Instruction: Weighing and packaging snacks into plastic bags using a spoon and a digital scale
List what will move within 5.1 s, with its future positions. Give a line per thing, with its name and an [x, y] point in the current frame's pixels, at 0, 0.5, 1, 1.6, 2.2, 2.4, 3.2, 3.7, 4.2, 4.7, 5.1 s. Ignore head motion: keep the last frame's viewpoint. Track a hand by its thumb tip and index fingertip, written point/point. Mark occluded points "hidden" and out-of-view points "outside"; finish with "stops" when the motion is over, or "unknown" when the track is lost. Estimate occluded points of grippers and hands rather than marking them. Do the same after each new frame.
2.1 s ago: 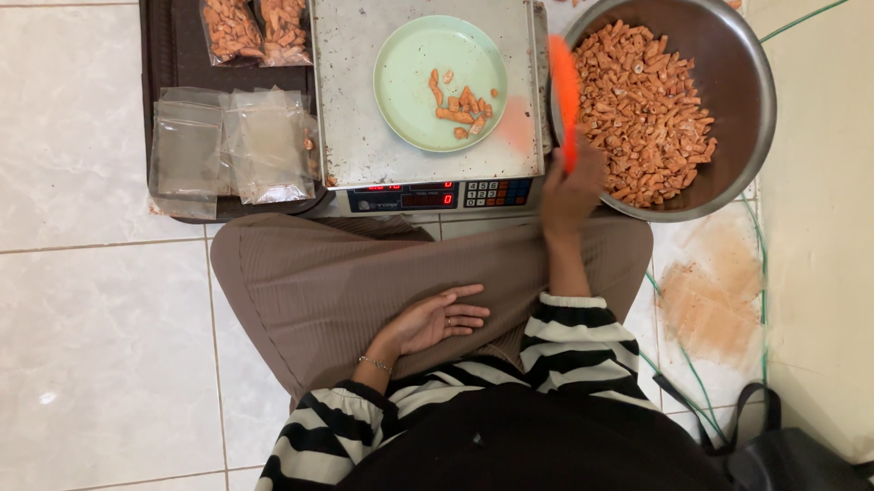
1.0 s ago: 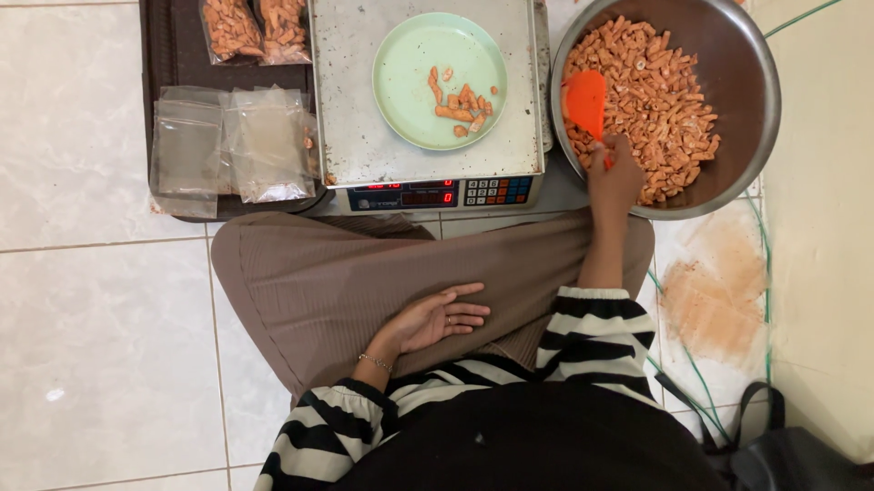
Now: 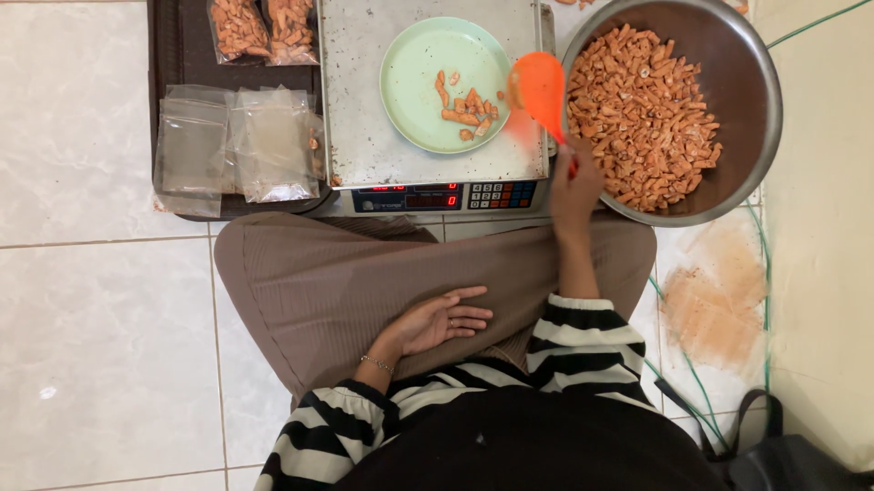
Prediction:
orange plastic spoon: [545, 106] [524, 106] [614, 107] [594, 109] [587, 103] [588, 108] [555, 95] [601, 99] [589, 101] [602, 84] [525, 102]
right hand: [564, 146]/[561, 137] [531, 154]/[543, 137] [594, 149]/[616, 131] [598, 148]/[603, 138] [590, 149]/[600, 134] [599, 145]/[598, 135] [559, 155]/[572, 132] [593, 140]/[607, 127] [597, 136]/[597, 130] [608, 139]/[610, 122] [547, 158]/[554, 132]

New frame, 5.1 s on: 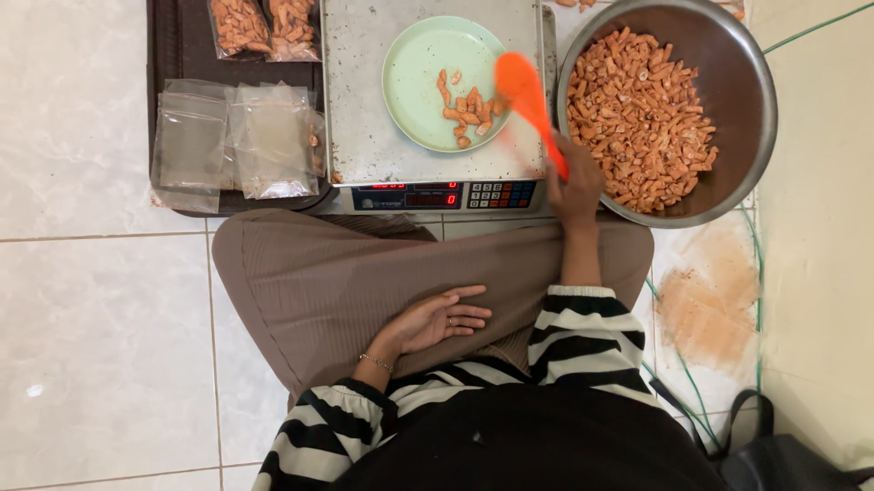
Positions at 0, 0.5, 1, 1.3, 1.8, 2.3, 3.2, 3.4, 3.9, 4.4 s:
orange plastic spoon: [527, 102] [593, 105] [587, 104] [598, 105] [603, 113] [608, 106] [521, 102] [518, 110] [623, 98] [587, 108]
right hand: [548, 158]/[555, 133] [585, 147]/[602, 132] [597, 140]/[597, 130] [612, 140]/[608, 134] [629, 145]/[617, 142] [633, 146]/[620, 145] [541, 159]/[546, 135] [532, 161]/[542, 138] [603, 146]/[624, 131] [587, 150]/[600, 138]

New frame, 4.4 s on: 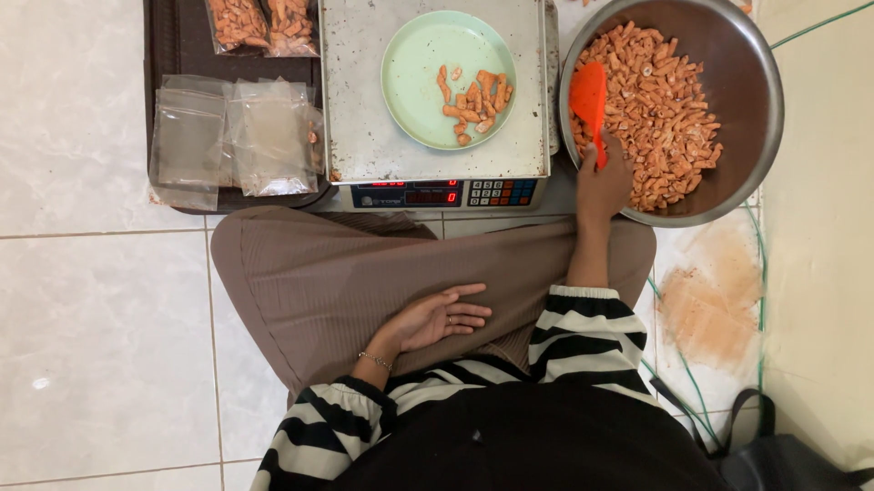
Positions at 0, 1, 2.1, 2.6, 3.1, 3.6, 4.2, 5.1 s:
orange plastic spoon: [590, 105] [595, 104] [589, 106] [598, 98] [572, 94] [524, 112] [621, 112] [626, 112]
right hand: [590, 147]/[603, 135] [588, 148]/[601, 134] [597, 136]/[603, 129] [616, 133]/[615, 131] [592, 147]/[598, 128] [535, 162]/[550, 139] [600, 149]/[622, 136] [634, 142]/[630, 142]

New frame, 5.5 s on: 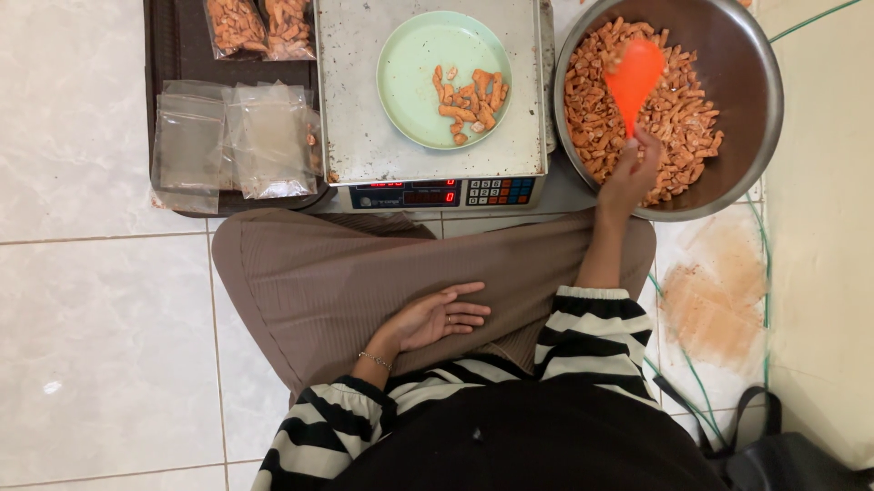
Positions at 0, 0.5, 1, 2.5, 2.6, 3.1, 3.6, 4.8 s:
orange plastic spoon: [634, 86] [528, 103] [521, 108] [634, 105] [639, 97] [554, 91] [529, 110] [603, 108]
right hand: [635, 140]/[633, 128] [552, 156]/[553, 134] [530, 162]/[541, 140] [639, 139]/[635, 138] [639, 138]/[638, 131] [576, 152]/[579, 129] [540, 160]/[553, 134] [613, 141]/[613, 134]

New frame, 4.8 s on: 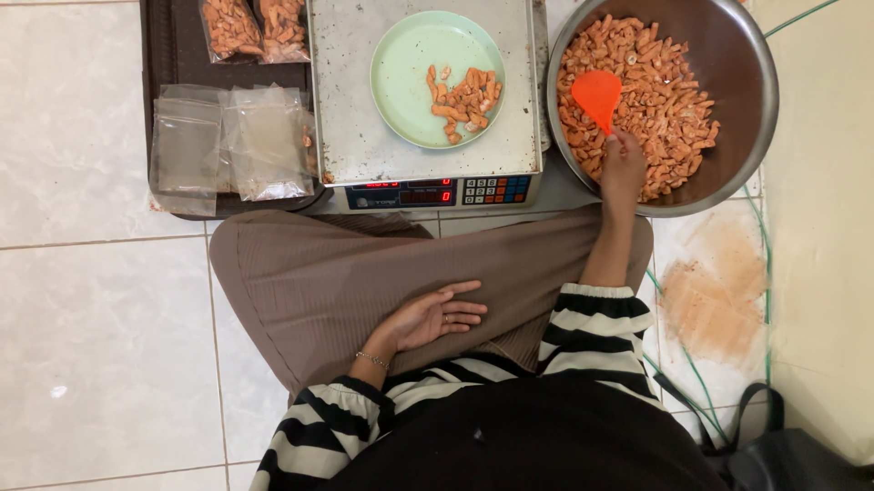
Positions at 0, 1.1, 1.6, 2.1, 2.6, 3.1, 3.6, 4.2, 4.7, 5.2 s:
orange plastic spoon: [599, 102] [607, 91] [592, 89] [583, 91] [604, 72] [602, 79] [530, 82] [517, 87] [525, 89] [605, 101]
right hand: [610, 135]/[610, 128] [604, 129]/[614, 119] [585, 137]/[601, 116] [596, 129]/[594, 114] [606, 113]/[609, 96] [616, 128]/[613, 106] [573, 145]/[561, 115] [549, 152]/[543, 118] [547, 151]/[550, 120] [605, 133]/[614, 118]

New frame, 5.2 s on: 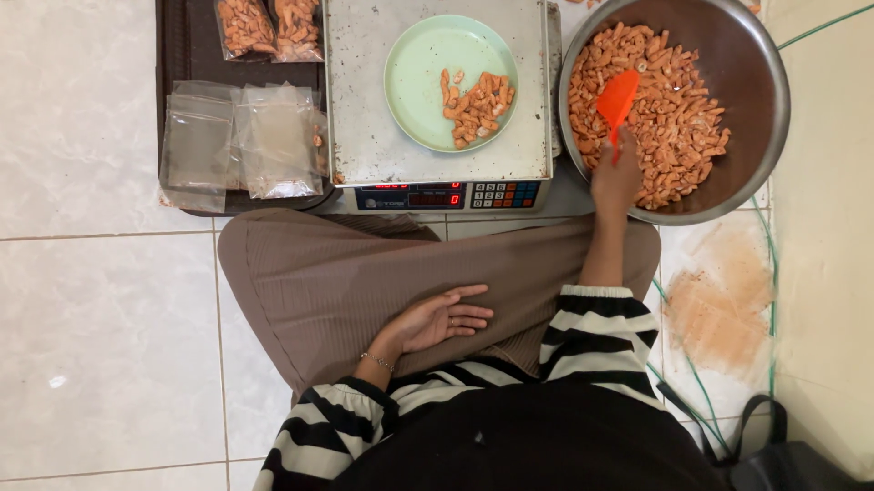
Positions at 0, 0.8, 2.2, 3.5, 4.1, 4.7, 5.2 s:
orange plastic spoon: [616, 108] [596, 75] [594, 101] [523, 94] [629, 79] [607, 110] [599, 104]
right hand: [615, 140]/[624, 125] [621, 140]/[617, 115] [614, 144]/[610, 132] [551, 155]/[548, 122] [600, 144]/[624, 121] [607, 146]/[613, 138] [609, 142]/[610, 131]

